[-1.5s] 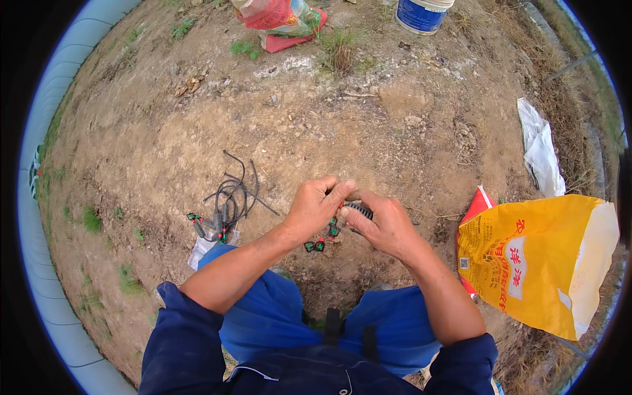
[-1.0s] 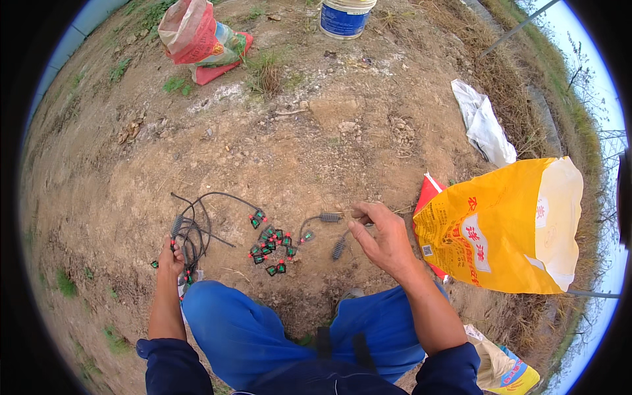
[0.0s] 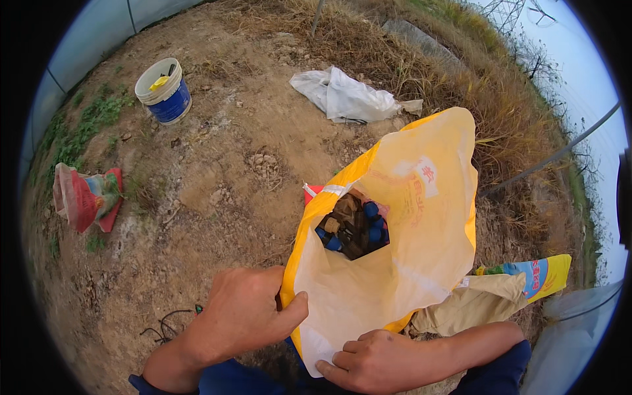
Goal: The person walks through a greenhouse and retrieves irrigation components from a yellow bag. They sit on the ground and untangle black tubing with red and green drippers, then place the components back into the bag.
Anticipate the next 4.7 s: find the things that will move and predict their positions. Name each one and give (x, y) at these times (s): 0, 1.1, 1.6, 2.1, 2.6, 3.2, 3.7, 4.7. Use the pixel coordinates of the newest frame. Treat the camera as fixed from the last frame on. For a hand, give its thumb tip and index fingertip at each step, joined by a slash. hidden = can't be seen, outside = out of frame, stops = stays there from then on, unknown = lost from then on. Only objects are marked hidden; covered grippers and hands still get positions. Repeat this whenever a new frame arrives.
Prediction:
yellow woven sack: (385, 237) (335, 247) (334, 251) (346, 249) (346, 261) (390, 269) (382, 253) (382, 253)
bundle of black tubes with gray weights: (350, 223) hidden hidden (351, 227) (353, 244) (365, 329) (231, 351) (206, 327)
left hand: (303, 299)/(285, 294) (286, 302)/(287, 295) (298, 302)/(300, 293) (304, 307)/(304, 296) (312, 312)/(298, 316) (296, 306)/(289, 310) (96, 299)/(140, 284) (172, 290)/(182, 297)
right hand: (344, 384)/(338, 367) (343, 256)/(347, 226) (345, 254)/(352, 223) (348, 249)/(353, 223) (348, 239)/(352, 220) (392, 291)/(379, 263) unknown

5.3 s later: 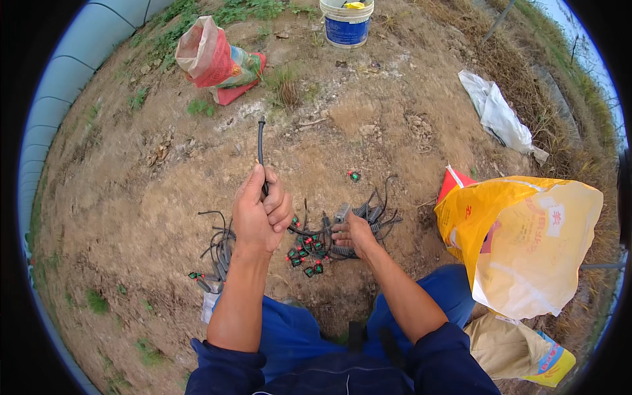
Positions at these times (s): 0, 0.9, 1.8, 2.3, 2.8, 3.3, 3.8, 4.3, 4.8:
black tube with gray ribbed weight: (291, 227) (389, 184) (369, 215) (363, 228) (366, 223) (362, 232) (360, 229) (357, 235) (335, 253)
red and green sprinkler nozzle: hidden hidden hidden hidden (303, 251) (298, 252) (318, 234) (322, 239) (316, 245)
left hand: (254, 168)/(270, 179) (314, 193)/(329, 190) (291, 251)/(286, 247) (299, 260)/(294, 252) (300, 259)/(298, 255) (300, 262)/(298, 258) (324, 242)/(326, 233) (333, 244)/(338, 241) (315, 211)/(313, 238)
right hand: (346, 211)/(339, 216) (399, 175)/(377, 175) (360, 220)/(363, 209) (357, 234)/(359, 220) (359, 230)/(359, 217) (355, 240)/(354, 226) (352, 235)/(351, 225) (351, 244)/(350, 232) (328, 262)/(337, 245)

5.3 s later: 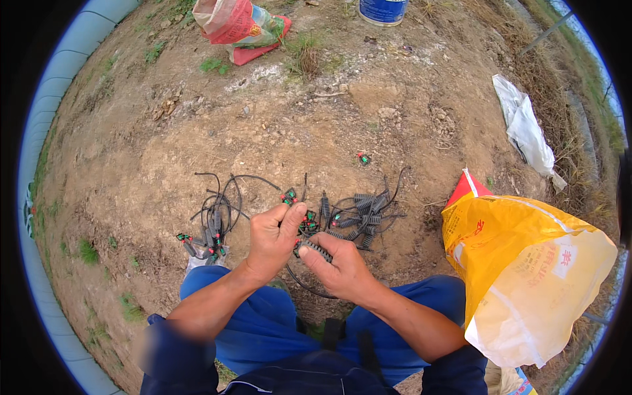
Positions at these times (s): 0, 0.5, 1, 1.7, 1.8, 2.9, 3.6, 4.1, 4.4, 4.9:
yellow woven sack: (526, 274) (526, 274) (526, 274) (526, 274) (526, 274) (510, 258) (515, 268) (510, 263) (506, 259) (515, 277)
black tube with gray ribbed weight: (315, 252) (301, 227) (208, 236) (212, 223) (219, 221) hidden hidden hidden hidden hidden
red and green sprinkler nozzle: (297, 238) (287, 211) (189, 242) hidden hidden hidden hidden hidden hidden hidden
left hand: (303, 206)/(288, 231) (295, 188)/(279, 209) (187, 222)/(187, 235) (200, 225)/(199, 233) (220, 186)/(221, 190) (509, 259)/(505, 257) (508, 263)/(504, 262) (514, 275)/(513, 270) (513, 277)/(513, 269) (515, 291)/(516, 280)
right hand: (302, 251)/(306, 248) (300, 223)/(297, 233) (309, 244)/(308, 234) outside (522, 324)/(513, 315) (453, 217)/(458, 215) (478, 253)/(478, 249) (449, 242)/(454, 236) (450, 227)/(454, 220) (474, 242)/(472, 234)

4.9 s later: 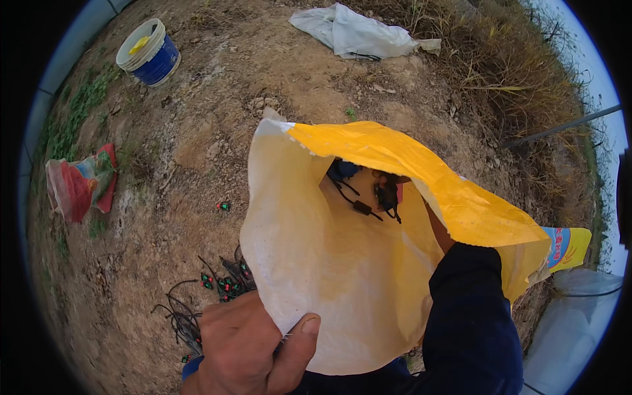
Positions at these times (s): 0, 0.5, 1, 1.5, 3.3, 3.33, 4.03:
yellow woven sack: (375, 242) (373, 237) (362, 226) (386, 223) (419, 391) outside outside
small bundle of tubes with ribbed weights: (387, 193) (384, 204) hidden hidden (388, 188) (389, 188) outside
left hand: (308, 320)/(303, 305) (291, 323)/(287, 306) (266, 302)/(260, 285) (265, 312)/(254, 282) (294, 327)/(276, 323) (290, 332)/(273, 319) (206, 261)/(211, 267)
right hand: (371, 184)/(365, 177) (369, 189)/(365, 180) (354, 177)/(348, 167) (345, 160)/(340, 148) (375, 183)/(367, 180) (374, 183)/(366, 181) outside

